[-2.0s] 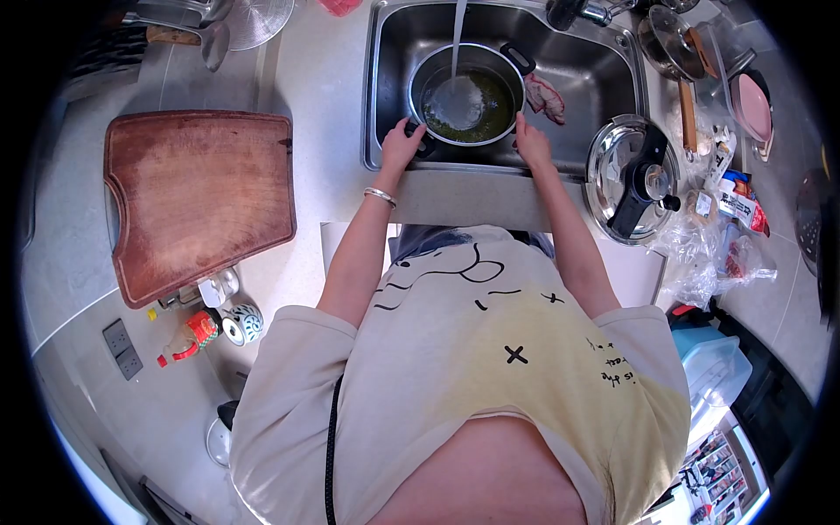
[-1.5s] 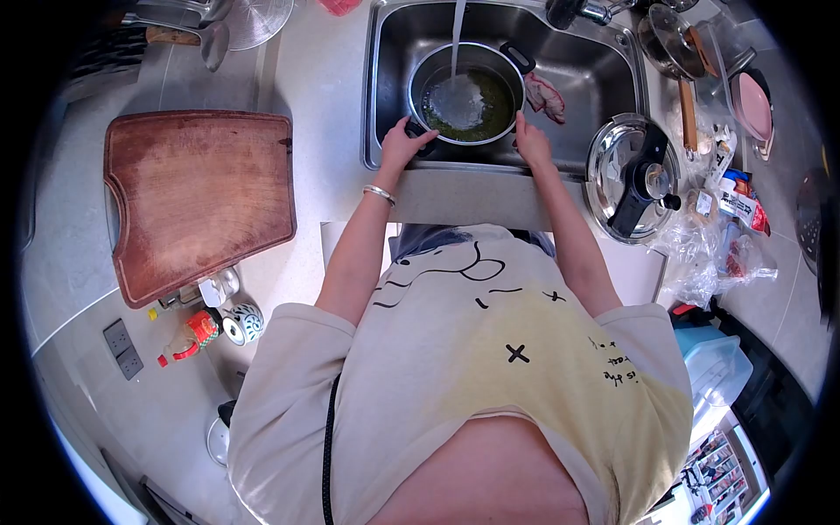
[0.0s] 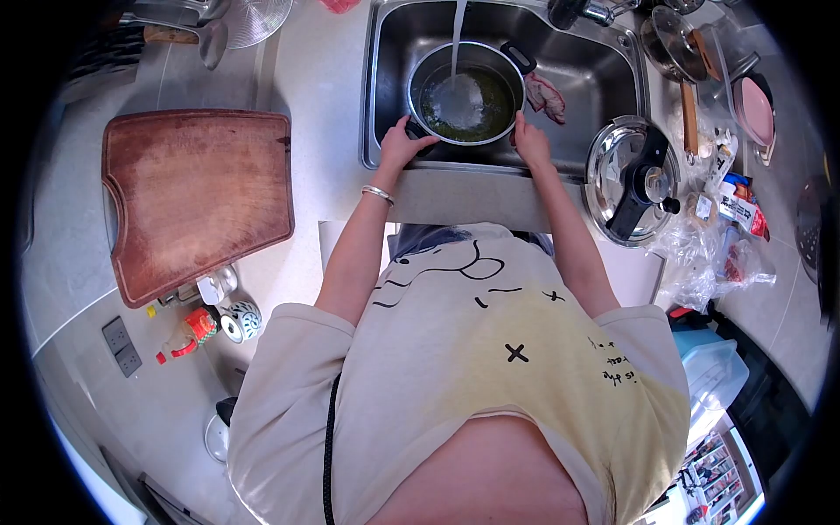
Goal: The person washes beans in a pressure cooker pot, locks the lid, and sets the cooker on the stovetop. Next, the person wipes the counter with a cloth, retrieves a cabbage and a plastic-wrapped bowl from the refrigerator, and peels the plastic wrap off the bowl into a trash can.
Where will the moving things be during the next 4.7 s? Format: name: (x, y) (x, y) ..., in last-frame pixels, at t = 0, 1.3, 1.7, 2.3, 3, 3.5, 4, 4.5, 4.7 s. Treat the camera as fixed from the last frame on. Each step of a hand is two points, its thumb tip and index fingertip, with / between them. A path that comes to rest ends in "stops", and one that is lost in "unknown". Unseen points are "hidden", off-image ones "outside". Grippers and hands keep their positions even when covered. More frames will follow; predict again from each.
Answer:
right hand: (519, 115)/(516, 142) (519, 115)/(516, 141) (519, 114)/(515, 140) (518, 115)/(515, 140) (518, 115)/(515, 140) (556, 60)/(555, 69) (637, 6)/(640, 9) outside/(631, 4) outside/(630, 4)

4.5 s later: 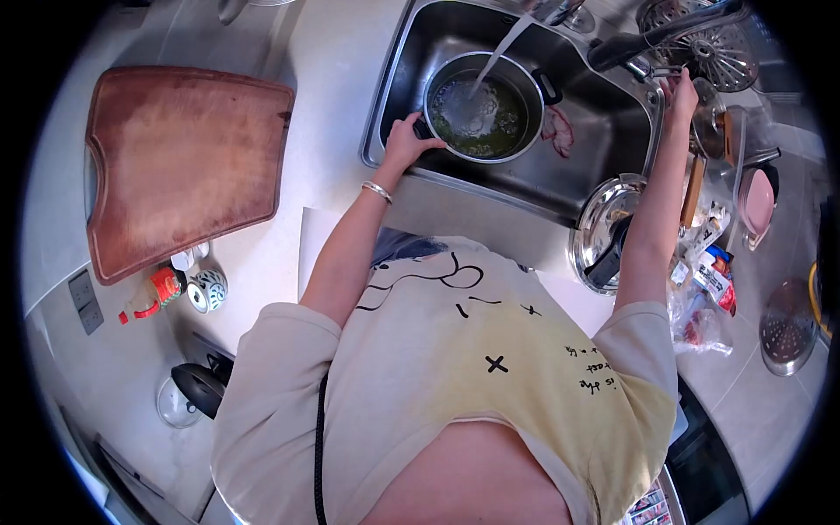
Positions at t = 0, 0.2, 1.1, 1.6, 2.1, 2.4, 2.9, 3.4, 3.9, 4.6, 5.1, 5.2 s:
pressure cooker lid with black handle: (608, 234) (608, 234) (608, 234) (608, 234) (608, 234) (608, 234) (608, 234) (608, 234) (620, 234) (665, 187) (686, 192) (686, 193)
left hand: (444, 147)/(418, 114) (445, 137)/(406, 105) (445, 131)/(410, 123) (445, 131)/(413, 123) (446, 131)/(411, 122) (446, 130)/(410, 122) (446, 131)/(413, 125) (444, 131)/(418, 124) (447, 130)/(430, 125) (422, 110)/(420, 125) stops
right hand: (682, 69)/(676, 70) (685, 71)/(675, 70) (681, 69)/(677, 71) (677, 69)/(674, 68) (673, 69)/(680, 70) (671, 68)/(679, 70) (671, 64)/(680, 66) (657, 151)/(665, 143) (626, 257)/(640, 223) (680, 202)/(675, 180) (698, 215)/(692, 194) (699, 214)/(692, 193)

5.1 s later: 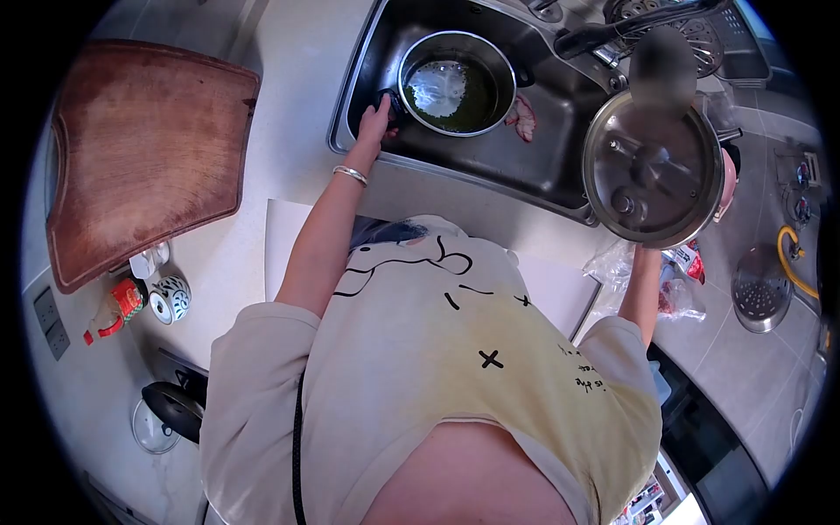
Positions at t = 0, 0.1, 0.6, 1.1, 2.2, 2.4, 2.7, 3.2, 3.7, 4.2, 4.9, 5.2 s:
pressure cooker lid with black handle: (652, 168) (653, 169) (615, 155) (590, 149) (586, 145) (582, 154) (572, 166) (585, 159) (632, 157) (585, 147) (450, 80) (448, 77)
left hand: (387, 94)/(387, 113) (387, 95)/(387, 112) (386, 95)/(387, 110) (385, 98)/(368, 101) (548, 160)/(542, 158) (556, 160)/(551, 155) (573, 183)/(564, 177) (567, 174)/(556, 170) (640, 225)/(638, 180) (594, 171)/(584, 134) (410, 90)/(383, 86) (406, 87)/(380, 78)
right hand: (667, 187)/(659, 169) (668, 186)/(660, 168) (643, 154)/(647, 139) (614, 146)/(628, 131) (608, 158)/(623, 127) (604, 156)/(622, 135) (602, 153)/(614, 145) (608, 170)/(625, 148) (646, 180)/(655, 163) (621, 155)/(632, 141) (451, 77)/(465, 54) (444, 73)/(462, 53)

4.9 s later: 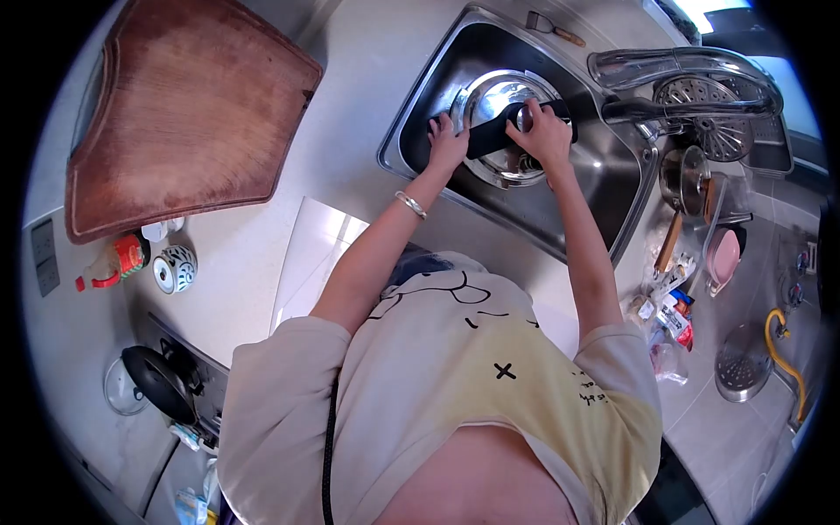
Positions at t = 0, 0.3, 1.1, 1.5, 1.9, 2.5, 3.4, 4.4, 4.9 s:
steel pressure cooker pot: (505, 138) (505, 138) (504, 130) (505, 130) (519, 143) (537, 154) (510, 148) (354, 426) (313, 518)
pressure cooker lid with black handle: (509, 127) (508, 124) (506, 123) (508, 122) (525, 138) (539, 150) (511, 142) (331, 410) (289, 515)
left hand: (468, 125)/(440, 114) (465, 121)/(440, 105) (454, 116)/(445, 108) (452, 113)/(446, 108) (475, 149)/(464, 168) (553, 88)/(548, 80) (474, 92)/(463, 96) (323, 481)/(306, 461) outside
right hand: (510, 124)/(528, 105) (505, 119)/(525, 103) (503, 130)/(519, 94) (505, 119)/(526, 98) (480, 167)/(471, 167) (511, 204)/(516, 216) (567, 175)/(562, 178) (397, 322)/(382, 328) (250, 502)/(259, 506)

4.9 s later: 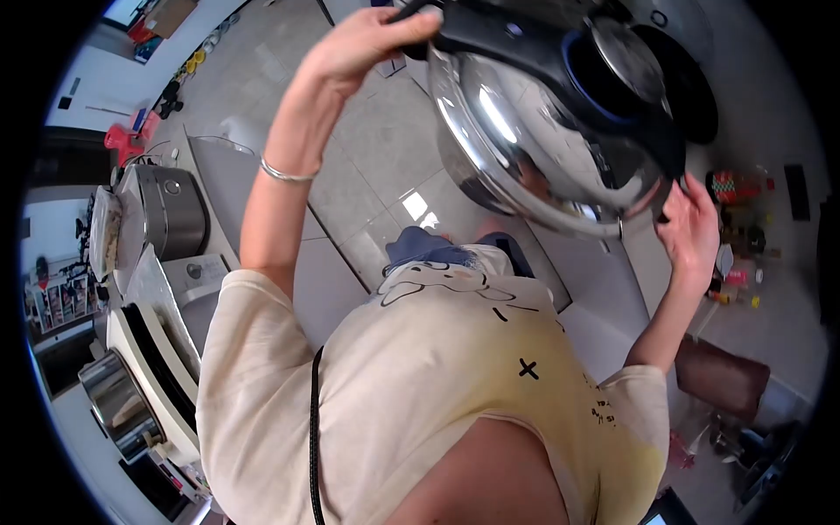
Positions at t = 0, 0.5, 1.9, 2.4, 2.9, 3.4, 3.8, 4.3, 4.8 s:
steel pressure cooker pot: (518, 164) outside outside stops
pressure cooker lid with black handle: (558, 112) outside outside stops
left hand: (434, 24)/(430, 34) outside outside outside outside outside outside outside outside
right hand: (686, 175)/(670, 171) outside outside (550, 26)/(553, 34) (558, 31)/(558, 32) (556, 30)/(556, 30) (556, 32)/(557, 32) (555, 34)/(557, 34) (487, 85)/(496, 87)

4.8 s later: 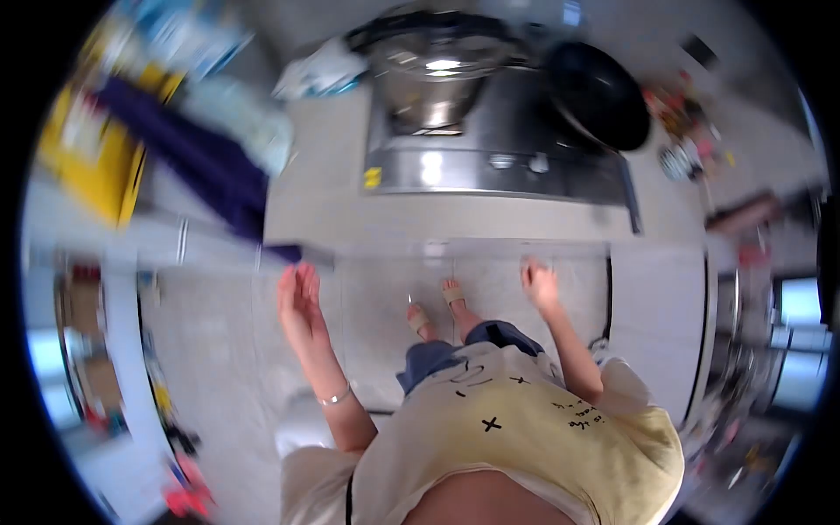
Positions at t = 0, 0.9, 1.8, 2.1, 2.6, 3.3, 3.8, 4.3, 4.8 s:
pink and white cloth: hidden (703, 345) (703, 345) (703, 342) (727, 323) (723, 315) (720, 309) (735, 294) (733, 280)
left hand: (287, 278)/(292, 266) (718, 270)/(718, 267) (758, 259)/(756, 259) (756, 276)/(754, 275) (732, 318)/(730, 316) (725, 319)/(726, 316) (721, 313)/(719, 309) (738, 281)/(736, 282) (739, 277)/(740, 269)
right hand: (525, 270)/(529, 262) (622, 378)/(621, 377) (721, 343)/(719, 343) (703, 344)/(702, 350) (729, 327)/(727, 323) (727, 315)/(730, 310) (722, 315)/(722, 314) (739, 304)/(738, 301) (737, 281)/(736, 282)

